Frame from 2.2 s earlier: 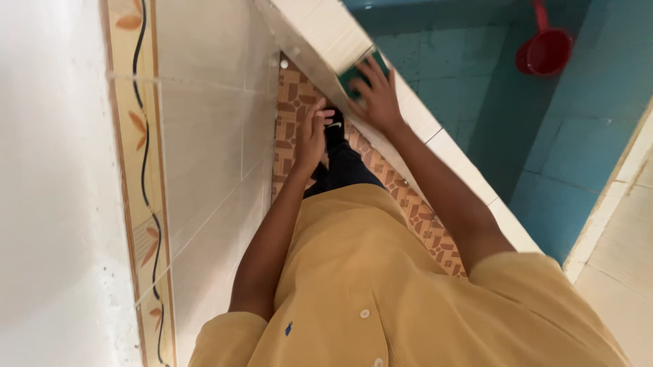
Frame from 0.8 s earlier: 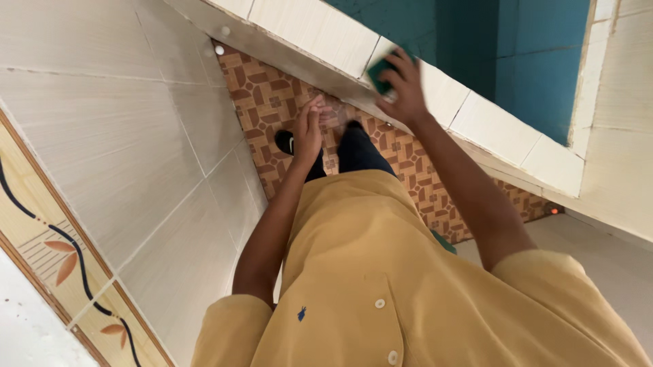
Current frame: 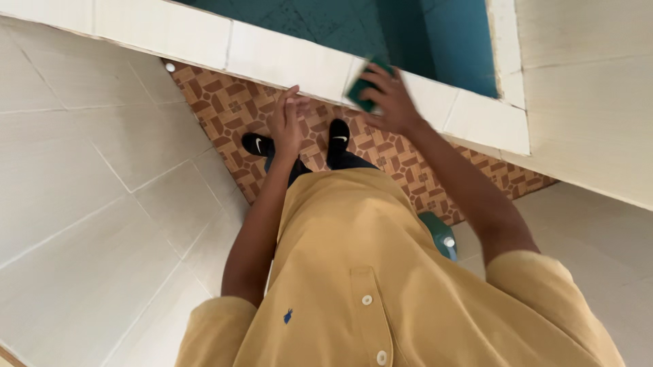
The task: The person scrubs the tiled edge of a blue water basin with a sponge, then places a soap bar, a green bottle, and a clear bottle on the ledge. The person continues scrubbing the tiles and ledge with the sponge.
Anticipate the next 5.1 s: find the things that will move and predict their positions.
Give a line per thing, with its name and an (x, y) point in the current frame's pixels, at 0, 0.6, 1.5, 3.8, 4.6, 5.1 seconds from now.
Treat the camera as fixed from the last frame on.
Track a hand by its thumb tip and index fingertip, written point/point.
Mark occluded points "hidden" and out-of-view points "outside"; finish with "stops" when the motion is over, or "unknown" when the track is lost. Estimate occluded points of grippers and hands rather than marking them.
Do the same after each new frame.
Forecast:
yellow and green sponge: (369, 85) (424, 84) (524, 140) hidden (536, 65) (526, 11)
left hand: (290, 98)/(299, 85) (319, 90)/(327, 80) (408, 91)/(415, 88) (415, 56)/(418, 59) (461, 74)/(464, 77) (416, 82)/(419, 82)
right hand: (362, 114)/(367, 100) (406, 109)/(416, 97) (503, 152)/(518, 149) outside (520, 81)/(536, 59) (508, 32)/(525, 5)

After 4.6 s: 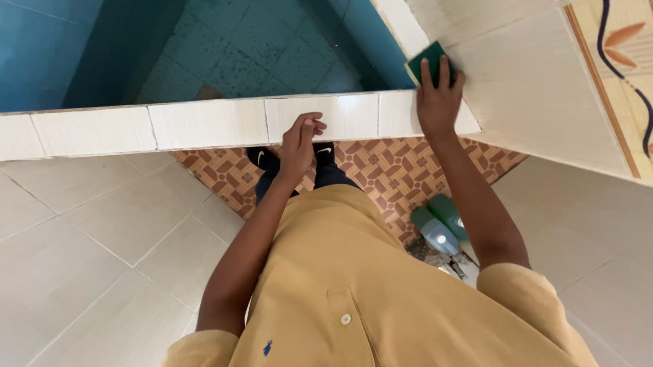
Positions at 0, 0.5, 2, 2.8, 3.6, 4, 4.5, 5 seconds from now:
yellow and green sponge: (430, 65) (397, 10) (155, 150) outside outside outside outside outside
left hand: (310, 118)/(323, 117) (266, 140)/(280, 134) (89, 226)/(104, 212) outside outside outside outside outside
right hand: (420, 85)/(424, 60) (391, 36)/(392, 6) (150, 160)/(154, 129) outside outside outside outside outside

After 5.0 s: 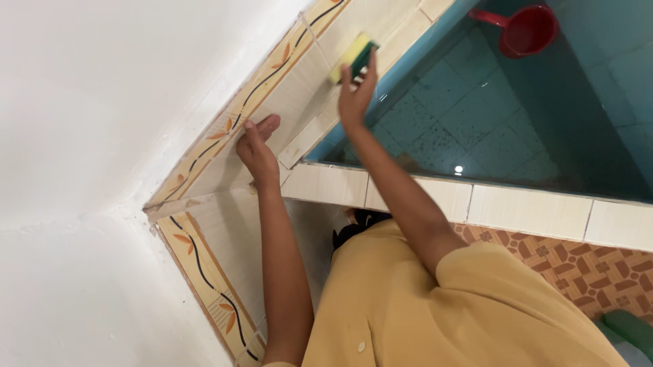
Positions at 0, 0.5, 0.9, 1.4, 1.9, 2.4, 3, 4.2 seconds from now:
yellow and green sponge: (354, 58) (355, 48) (356, 38) (385, 24) outside outside (370, 5) (403, 36)
left hand: (247, 124)/(273, 121) (246, 126)/(272, 123) (310, 133)/(304, 117) (327, 90)/(323, 57) (320, 71)/(298, 26) (330, 73)/(303, 24) (330, 72)/(310, 19) (342, 66)/(322, 8)
right hand: (345, 65)/(372, 49) outside (340, 55)/(375, 26) (375, 31)/(405, 8) outside outside (353, 26)/outside (398, 34)/(419, 29)

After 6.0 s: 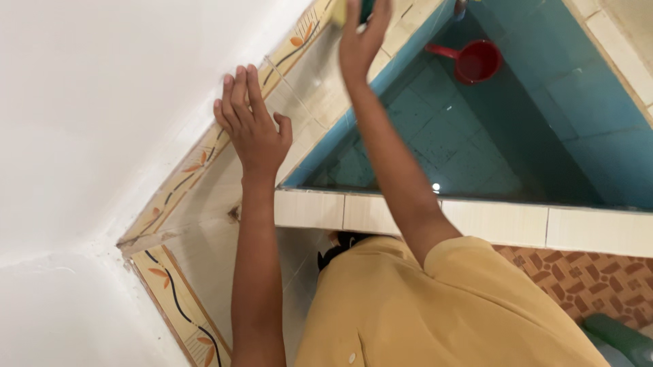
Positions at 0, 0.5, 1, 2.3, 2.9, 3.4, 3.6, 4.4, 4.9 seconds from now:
yellow and green sponge: (354, 10) (376, 39) hidden (362, 32) (349, 72) (392, 45) (362, 60) (356, 44) (352, 67)
left hand: (274, 115)/(249, 70) (279, 116)/(256, 72) (284, 118)/(261, 73) (278, 124)/(260, 78) (285, 113)/(267, 70) (288, 113)/(270, 70) (288, 112)/(271, 69) (285, 115)/(266, 72) (280, 118)/(261, 73)
right hand: (353, 2)/outside (370, 45)/(390, 39) outside (353, 43)/(381, 23) (345, 75)/(370, 59) (391, 35)/(402, 41) (358, 64)/(378, 53) (348, 53)/(378, 32) (347, 66)/(368, 62)

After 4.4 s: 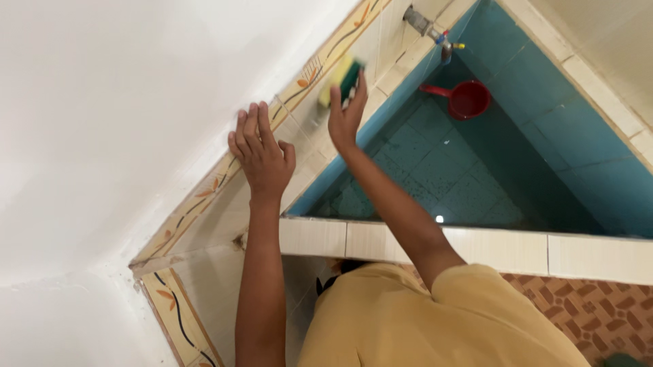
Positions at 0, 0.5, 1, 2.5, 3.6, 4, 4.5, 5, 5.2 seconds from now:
yellow and green sponge: (342, 82) (341, 101) (271, 156) (202, 231) (188, 297) (205, 259) (220, 233) (213, 258) (209, 270)
left hand: (277, 142)/(260, 105) (273, 144)/(256, 106) (237, 242)/(225, 225) (240, 286)/(237, 284) (222, 289)/(224, 279) (196, 276)/(209, 256) (220, 232)/(219, 232) (205, 263)/(222, 255) (192, 278)/(212, 262)
right hand: (335, 89)/(361, 71) (336, 100)/(356, 96) (262, 176)/(286, 152) (212, 232)/(201, 243) (204, 289)/(182, 310) (241, 278)/(221, 280) (351, 291)/(342, 280) (341, 269)/(331, 256) (345, 270)/(337, 256)

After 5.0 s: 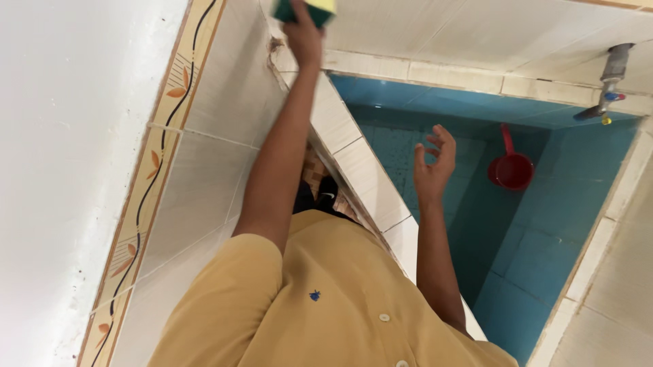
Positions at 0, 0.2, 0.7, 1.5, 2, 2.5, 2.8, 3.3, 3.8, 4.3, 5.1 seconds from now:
yellow and green sponge: (304, 9) (296, 11) (334, 37) (428, 18) (321, 24) outside (298, 22) outside outside (288, 34) (414, 58)
left hand: (304, 0)/(304, 20) outside/(296, 11) (320, 32)/(344, 41) (420, 18)/(432, 30) (311, 17)/(328, 29) outside (280, 2)/(308, 24) outside outside (276, 21)/(295, 33) (410, 49)/(415, 60)
right hand: (420, 144)/(435, 126) (415, 149)/(427, 133) (405, 157)/(413, 142) (410, 159)/(423, 143) (407, 141)/(419, 126) (393, 131)/(403, 115) (384, 133)/(392, 116) (381, 140)/(387, 125) (381, 145)/(386, 133) (381, 150)/(385, 138) (413, 174)/(416, 168)

